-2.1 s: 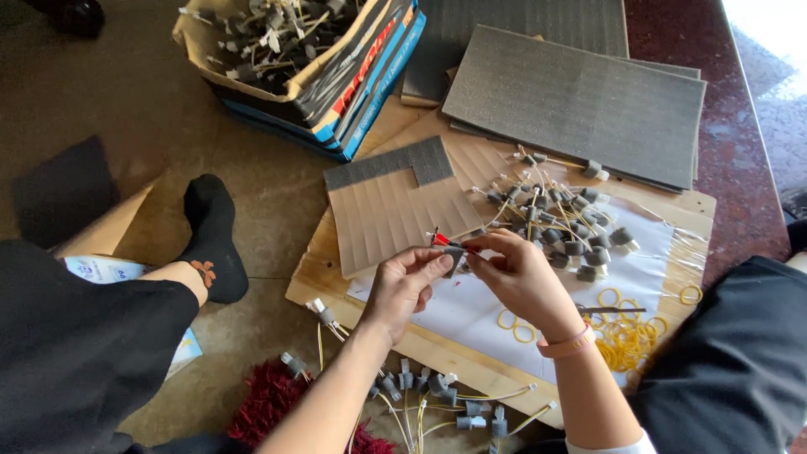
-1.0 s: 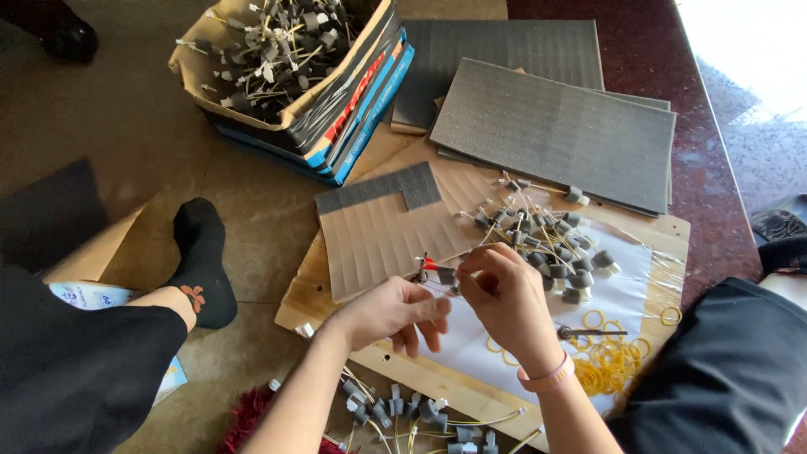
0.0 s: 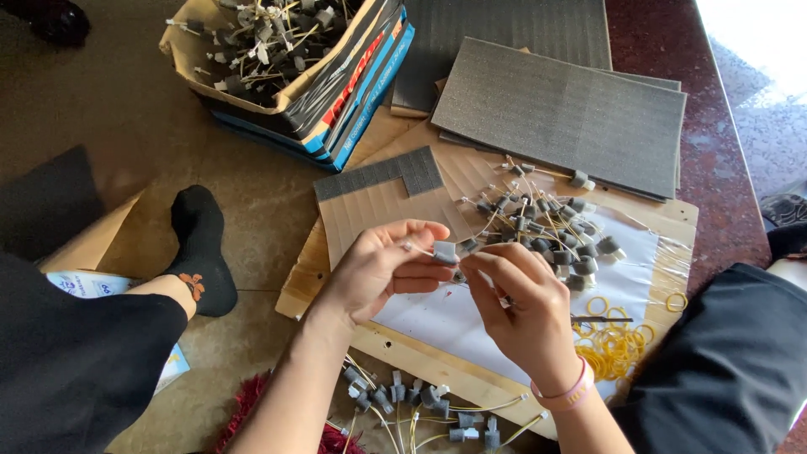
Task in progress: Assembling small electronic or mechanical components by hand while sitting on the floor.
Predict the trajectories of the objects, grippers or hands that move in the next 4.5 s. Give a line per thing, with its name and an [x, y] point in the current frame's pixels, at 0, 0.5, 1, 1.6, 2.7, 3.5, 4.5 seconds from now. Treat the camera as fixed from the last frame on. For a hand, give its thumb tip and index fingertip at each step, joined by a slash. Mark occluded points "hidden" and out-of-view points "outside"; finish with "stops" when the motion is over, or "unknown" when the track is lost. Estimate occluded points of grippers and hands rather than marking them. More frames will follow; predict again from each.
thin yellow wire with white connectors and foam sleeve: [464, 261] [480, 272] [494, 298] [531, 238] hidden hidden hidden
thin yellow wire with white connectors and foam sleeve: [516, 433] [516, 433] [516, 433] [516, 436] hidden [524, 291] [528, 296]
small gray adhesive foam strip: [444, 252] [463, 266] [469, 284] hidden hidden hidden hidden
left hand: [426, 234]/[444, 233] [464, 285]/[478, 243] [477, 293]/[496, 276] [536, 410]/[526, 391] [414, 248]/[421, 243] [403, 181]/[413, 178] [409, 183]/[438, 163]
right hand: [470, 273]/[465, 265] [476, 273]/[474, 288] [481, 286]/[491, 304] [513, 252]/[530, 213] [446, 264]/[444, 249] [451, 267]/[444, 257] [453, 270]/[447, 247]

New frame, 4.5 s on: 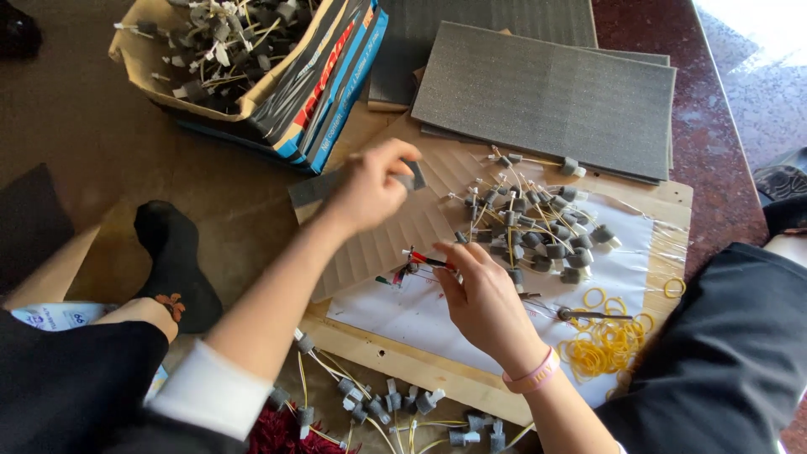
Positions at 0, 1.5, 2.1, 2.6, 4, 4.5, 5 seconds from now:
thin yellow wire with white connectors and foam sleeve: [520, 299] hidden hidden hidden [475, 290] [473, 299] [499, 309]
small gray adhesive foam strip: [403, 182] [427, 279] [430, 281] [438, 264] [450, 282] [460, 300] [493, 249]
left hand: [389, 182]/[418, 159] [427, 275]/[437, 289] [437, 265]/[442, 285] [396, 237]/[429, 263] [454, 305]/[457, 245] [463, 316]/[473, 256] [468, 291]/[494, 277]
right hand: [441, 273]/[433, 249] [447, 281]/[440, 260] [450, 287]/[439, 264] [457, 273]/[453, 281] [462, 286]/[465, 301] [472, 303]/[466, 307] [480, 289]/[475, 300]

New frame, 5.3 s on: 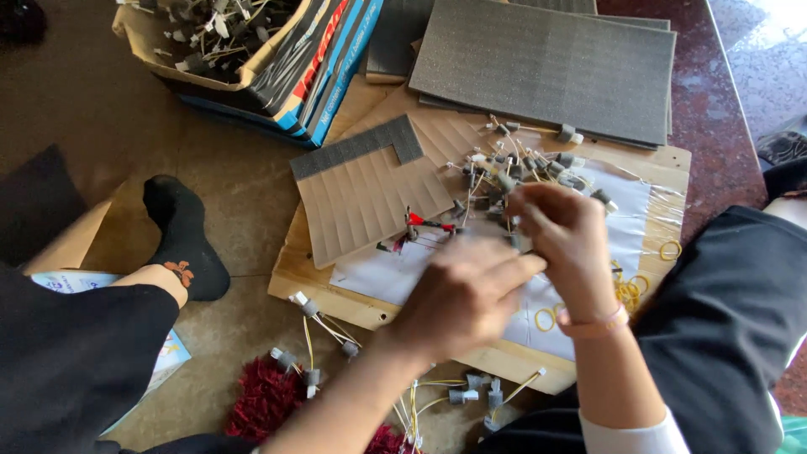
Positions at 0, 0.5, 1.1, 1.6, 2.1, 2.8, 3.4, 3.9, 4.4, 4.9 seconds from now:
thin yellow wire with white connectors and foam sleeve: [516, 391] hidden hidden [522, 264] [525, 264] [526, 268] [528, 272] hidden hidden hidden
small gray adhesive foam strip: [403, 148] [403, 148] [403, 148] [403, 148] [409, 140] [433, 169] [453, 202] [484, 221] [429, 244] [422, 248]
left hand: [516, 286]/[539, 265] [538, 381]/[536, 375] [407, 211]/[401, 214] [408, 181]/[403, 152] [401, 148]/[404, 147] [414, 181]/[452, 156] [439, 202]/[452, 186] [478, 240]/[469, 243] [429, 234]/[423, 251] [422, 239]/[419, 251]
right hand: [517, 209]/[508, 196] [544, 198]/[557, 157] [435, 229]/[433, 201] [441, 240]/[433, 220] [441, 233]/[433, 214] [446, 239]/[439, 207] [440, 240]/[440, 224] [462, 254]/[487, 157] [449, 242]/[447, 194] [448, 244]/[441, 222]

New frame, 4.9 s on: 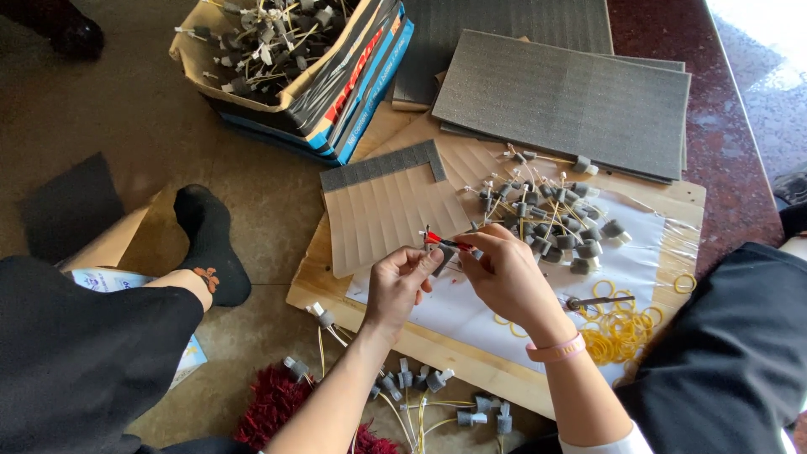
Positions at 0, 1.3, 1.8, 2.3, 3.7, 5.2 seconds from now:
thin yellow wire with white connectors and foam sleeve: hidden [486, 244] [488, 253] [469, 244] [521, 220] hidden
small gray adhesive foam strip: [441, 259] [460, 224] [457, 247] [452, 234] [516, 213] hidden
left hand: [439, 253]/[435, 264] [416, 214]/[455, 238] [456, 253]/[458, 224] [422, 204]/[448, 204] [471, 244]/[479, 241] [453, 216]/[449, 207]
right hand: [464, 258]/[458, 237] [474, 241]/[466, 243] [481, 247]/[472, 246] [473, 240]/[463, 249] [535, 231]/[527, 222] [487, 254]/[478, 237]

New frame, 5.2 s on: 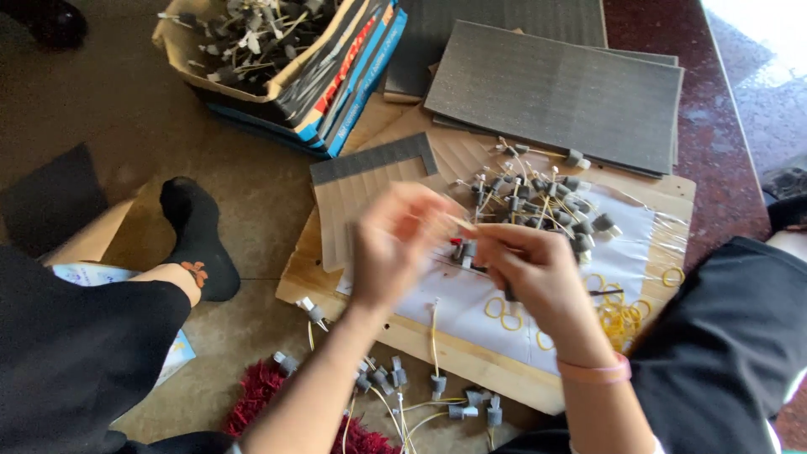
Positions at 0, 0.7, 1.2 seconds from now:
thin yellow wire with white connectors and foam sleeve: [489, 252] [526, 273] [527, 269]
left hand: [449, 209]/[444, 199] [416, 188]/[418, 194] [431, 167]/[435, 159]
right hand: [482, 247]/[473, 230] [450, 246]/[443, 230] [457, 248]/[439, 229]

